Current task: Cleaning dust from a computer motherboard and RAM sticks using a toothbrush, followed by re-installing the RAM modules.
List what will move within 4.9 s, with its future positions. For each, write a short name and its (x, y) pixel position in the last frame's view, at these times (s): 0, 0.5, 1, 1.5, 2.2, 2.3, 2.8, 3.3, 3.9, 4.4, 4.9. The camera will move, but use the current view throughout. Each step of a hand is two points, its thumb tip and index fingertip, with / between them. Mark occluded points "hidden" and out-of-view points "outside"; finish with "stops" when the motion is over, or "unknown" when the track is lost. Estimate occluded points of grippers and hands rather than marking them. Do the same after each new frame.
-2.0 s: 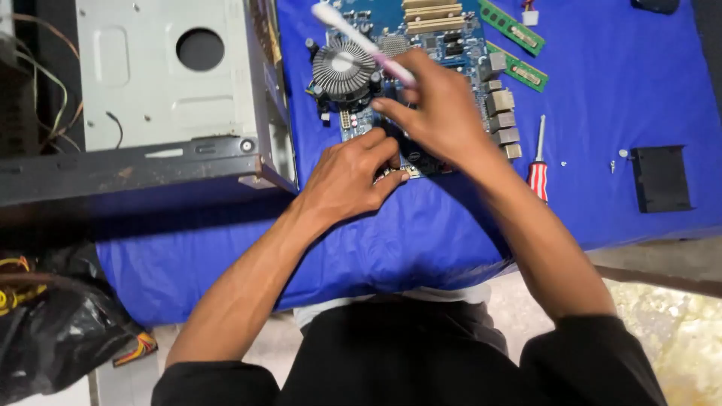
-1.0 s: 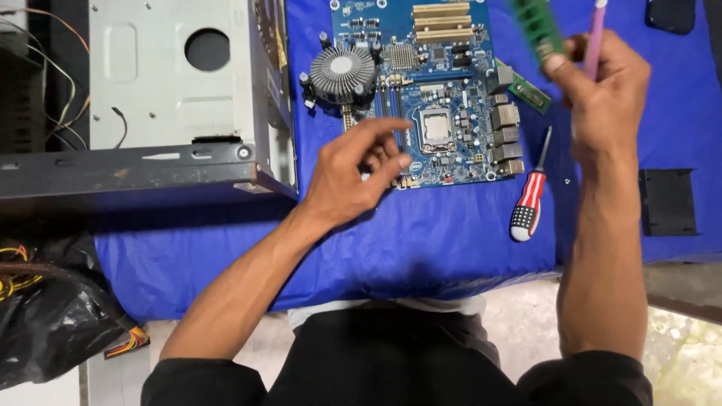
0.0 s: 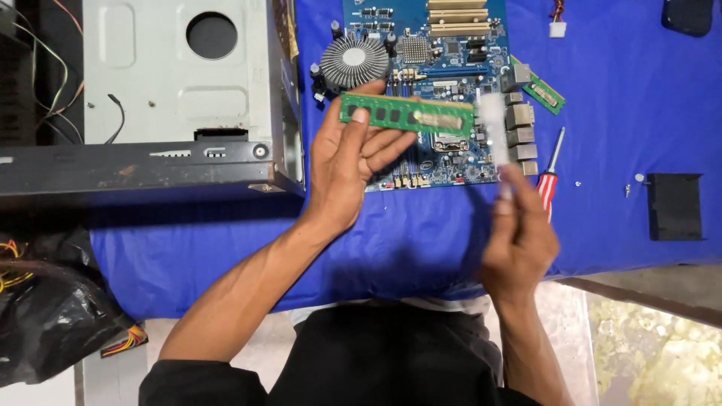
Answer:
pink and white toothbrush: (503, 171) (444, 171) (440, 170) (477, 197) (442, 170) (455, 158) (468, 158) (463, 148) (455, 186) (461, 186) (465, 175)
green RAM stick: (406, 115) (407, 114) (409, 114) (412, 162) (403, 160) (405, 161) (402, 155) (400, 122) (381, 110) (408, 134) (414, 140)
left hand: (361, 111)/(380, 84) (366, 127)/(373, 114) (370, 117)/(376, 103) (395, 135)/(399, 126) (388, 132)/(392, 131) (386, 134)/(388, 134) (380, 126)/(385, 125) (409, 142)/(411, 136) (397, 134)/(401, 129) (379, 134)/(408, 103) (406, 153)/(403, 97)
right hand: (511, 197)/(510, 167) (450, 201)/(446, 169) (457, 204)/(442, 178) (490, 216)/(488, 190) (460, 200)/(437, 170) (470, 189)/(449, 155) (481, 177)/(470, 147) (458, 176)/(463, 149) (473, 207)/(456, 177) (474, 205)/(466, 167) (491, 197)/(465, 168)

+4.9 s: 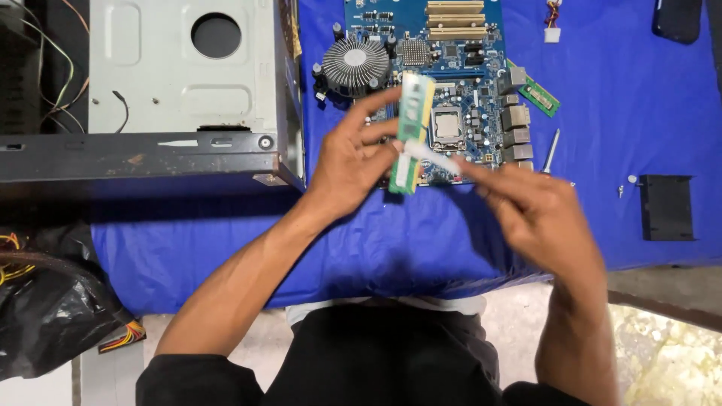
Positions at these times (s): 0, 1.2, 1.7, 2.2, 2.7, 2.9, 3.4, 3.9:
pink and white toothbrush: (460, 170) (462, 143) (497, 139) (458, 154) (470, 144) (442, 158) (500, 121) (514, 126)
green RAM stick: (411, 133) (419, 137) (416, 147) (413, 123) (414, 120) (415, 119) (437, 153) (441, 130)
left hand: (404, 149)/(400, 94) (410, 156)/(408, 100) (408, 157)/(389, 116) (394, 132)/(399, 114) (395, 129)/(399, 113) (393, 130)/(397, 114) (419, 157)/(426, 138) (412, 156)/(417, 108)
right hand: (486, 191)/(460, 163) (496, 173)/(460, 141) (460, 166)/(469, 160) (474, 185)/(454, 154) (485, 177)/(465, 153) (467, 187)/(440, 160) (485, 142)/(501, 122) (520, 156)/(525, 115)

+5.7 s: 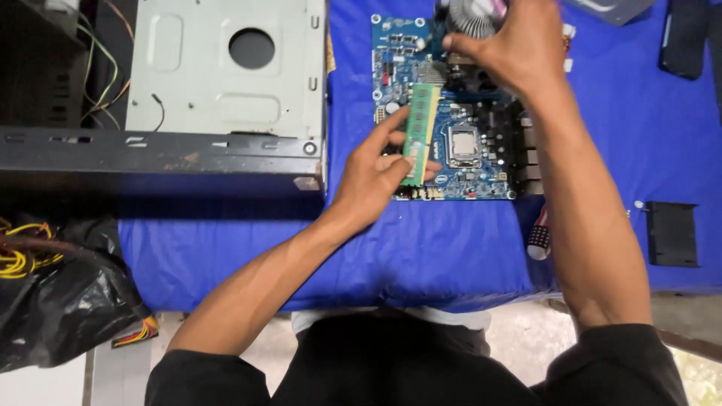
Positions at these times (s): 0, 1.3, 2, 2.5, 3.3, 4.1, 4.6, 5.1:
pink and white toothbrush: (499, 9) (510, 118) (589, 169) stops
green RAM stick: (421, 134) (442, 132) (408, 129) (435, 132) (417, 139) (415, 141) (417, 143) (416, 136)
round finned CPU cooler: (474, 16) (480, 47) stops
left hand: (413, 158)/(411, 106) (428, 155)/(436, 117) (407, 133)/(433, 121) (405, 140)/(401, 104) (389, 144)/(399, 120) (393, 154)/(403, 150) (407, 147)/(402, 143) (429, 162)/(395, 141)
right hand: (441, 39)/outside (523, 140)/(512, 117) (589, 175)/(599, 155) (439, 150)/(447, 141) (422, 156)/(428, 153) (414, 151)/(424, 148) (430, 128)/(437, 138) (424, 116)/(433, 125)

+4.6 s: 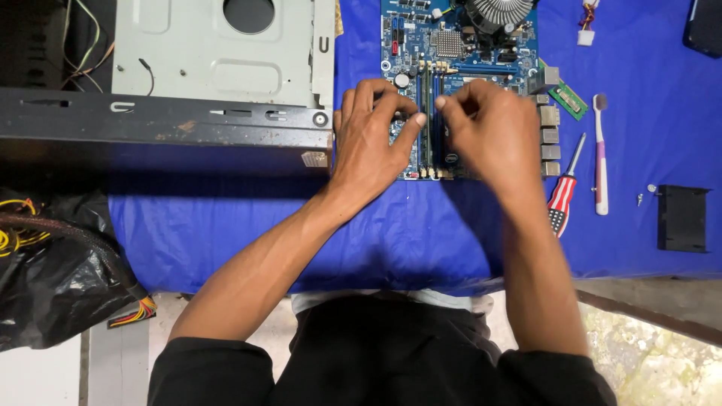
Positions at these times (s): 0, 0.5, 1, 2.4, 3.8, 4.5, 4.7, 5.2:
left hand: (418, 121)/(412, 117) (440, 139)/(405, 115) (439, 144)/(408, 124) (403, 118)/(410, 92) (406, 126)/(415, 107) (435, 137)/(404, 118) (439, 132)/(411, 122) (422, 109)/(414, 104)
right hand: (444, 101)/(450, 112) (436, 88)/(446, 98) (427, 97)/(435, 101) (439, 123)/(433, 103) (420, 125)/(423, 115) (427, 102)/(444, 109) (450, 92)/(462, 98) (568, 114)/(579, 101)

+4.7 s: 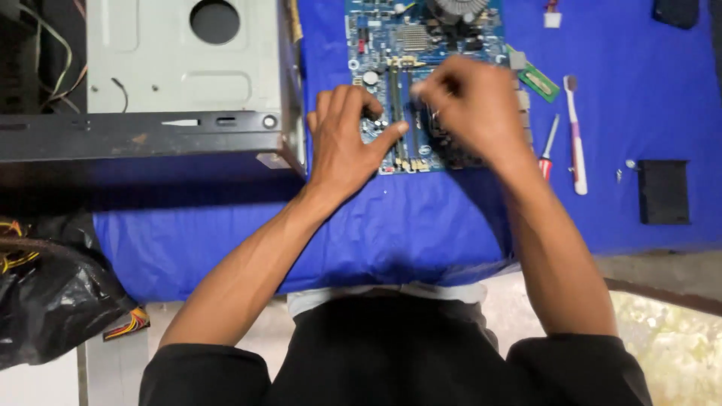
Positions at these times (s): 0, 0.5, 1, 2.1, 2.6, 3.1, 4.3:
green RAM stick: (536, 78) (536, 74) (440, 107) (409, 112) (401, 111) (404, 111) (408, 108)
left hand: (405, 125)/(377, 118) (383, 104)/(376, 101) (426, 137)/(420, 106) (373, 109)/(378, 86) (369, 114)/(373, 88) (372, 117)/(380, 92) (387, 77)/(384, 58)
right hand: (414, 85)/(427, 91) (539, 97)/(548, 83) (434, 144)/(446, 133) (414, 124)/(417, 105) (405, 115)/(406, 106) (412, 110)/(414, 112) (410, 137)/(421, 138)

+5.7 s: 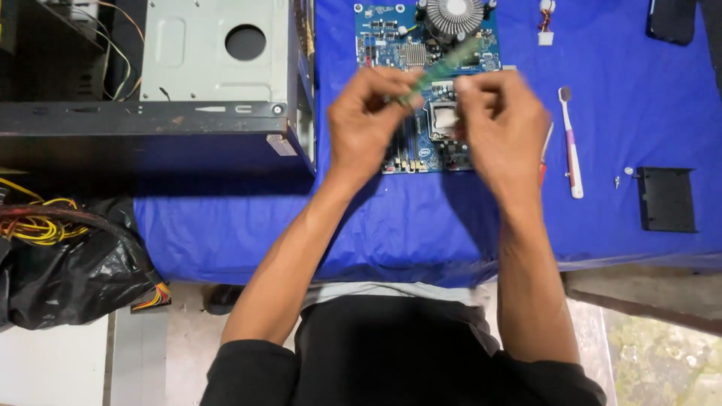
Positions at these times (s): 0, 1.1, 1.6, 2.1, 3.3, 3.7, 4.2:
green RAM stick: (435, 74) (403, 115) (400, 112) (400, 117) (402, 123) stops
left hand: (419, 99)/(404, 96) (365, 98)/(400, 64) (372, 86)/(395, 69) (396, 83)/(397, 69) (400, 84)/(391, 71) (397, 85)/(396, 75) (392, 86)/(390, 68)
right hand: (463, 80)/(464, 90) (411, 112)/(414, 118) (403, 103)/(411, 111) (408, 111)/(410, 114) (407, 139)/(419, 144) (487, 182)/(491, 180) (582, 177)/(586, 154)

